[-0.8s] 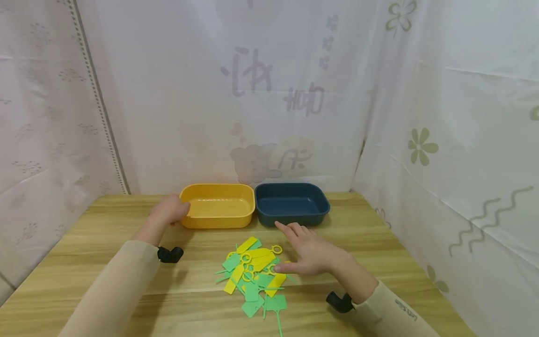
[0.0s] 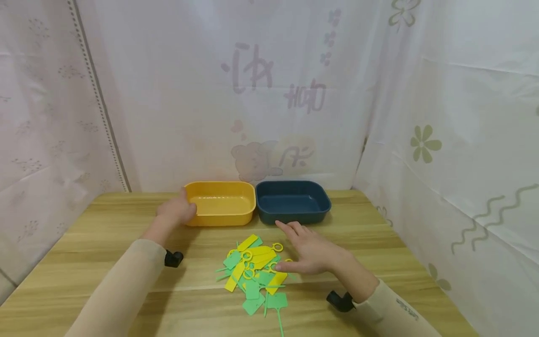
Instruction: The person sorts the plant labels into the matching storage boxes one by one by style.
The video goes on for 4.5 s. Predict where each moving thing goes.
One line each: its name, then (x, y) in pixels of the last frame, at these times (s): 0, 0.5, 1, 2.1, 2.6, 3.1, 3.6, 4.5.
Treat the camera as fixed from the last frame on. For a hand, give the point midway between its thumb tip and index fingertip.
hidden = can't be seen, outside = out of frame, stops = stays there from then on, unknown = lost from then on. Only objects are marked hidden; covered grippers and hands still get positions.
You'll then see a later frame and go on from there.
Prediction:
right hand: (284, 243) (282, 241) (280, 245) (290, 287) stops

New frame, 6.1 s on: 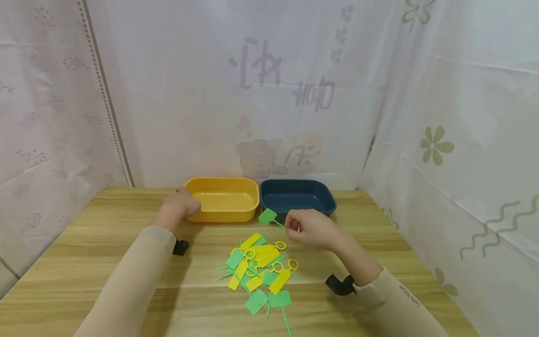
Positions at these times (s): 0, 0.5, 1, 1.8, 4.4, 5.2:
green T-shaped plant label: (269, 217) (283, 180) (291, 163) (299, 175) (286, 202) (286, 202)
right hand: (298, 231) (305, 199) (311, 181) (318, 191) (268, 268) (270, 276)

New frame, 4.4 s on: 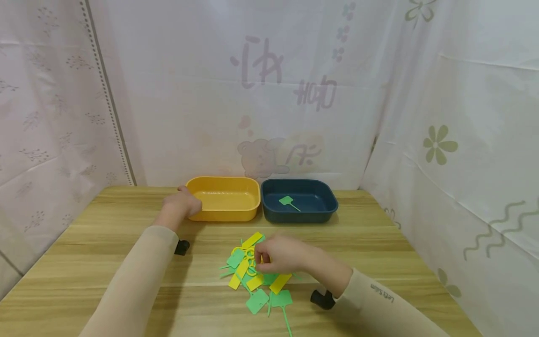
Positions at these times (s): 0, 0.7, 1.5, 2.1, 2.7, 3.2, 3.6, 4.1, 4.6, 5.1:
green T-shaped plant label: (237, 259) (235, 262) (234, 261) (236, 255) (241, 239) (241, 245) (240, 229) (246, 243) (247, 232) (262, 201)
right hand: (269, 268) (271, 275) (273, 265) (275, 255) (277, 239) (277, 243) (275, 233) (280, 242) (281, 230) (293, 205)

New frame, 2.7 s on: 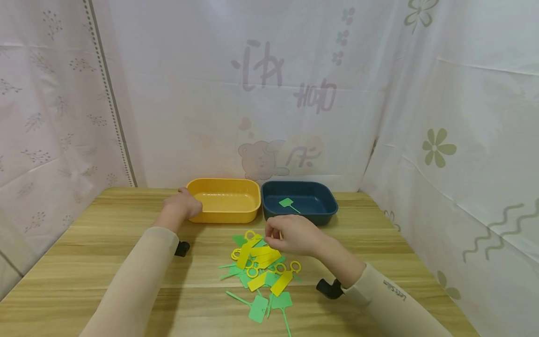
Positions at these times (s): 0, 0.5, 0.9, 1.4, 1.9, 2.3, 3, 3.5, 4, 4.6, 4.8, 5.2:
green T-shaped plant label: (241, 241) (241, 246) (240, 230) (246, 244) (248, 233) (262, 202) (287, 193) (282, 208) stops
right hand: (277, 240) (277, 244) (275, 235) (279, 243) (281, 232) (293, 207) (313, 199) (316, 199) (308, 202) (275, 225) (261, 239) (245, 266)

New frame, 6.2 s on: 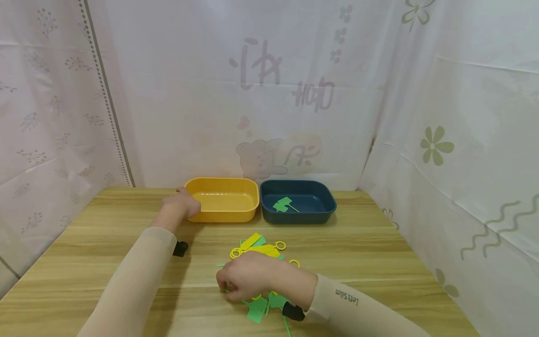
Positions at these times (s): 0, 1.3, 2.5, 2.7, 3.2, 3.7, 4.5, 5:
green T-shaped plant label: (256, 310) (260, 281) (274, 196) (280, 192) (298, 194) (289, 210) stops
right hand: (237, 294) (244, 273) (281, 193) (289, 188) (306, 185) (315, 188) (300, 195) (267, 216)

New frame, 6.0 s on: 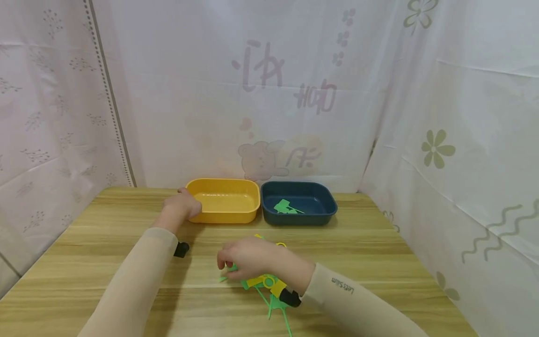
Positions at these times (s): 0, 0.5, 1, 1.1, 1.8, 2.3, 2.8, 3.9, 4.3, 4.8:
green T-shaped plant label: (233, 271) (228, 277) (232, 271) (233, 270) (238, 270) (254, 244) (270, 220) (310, 197) (319, 202) (309, 213)
right hand: (235, 272) (236, 278) (236, 276) (236, 274) (236, 262) (250, 235) (269, 208) (312, 183) (321, 187) (320, 192)

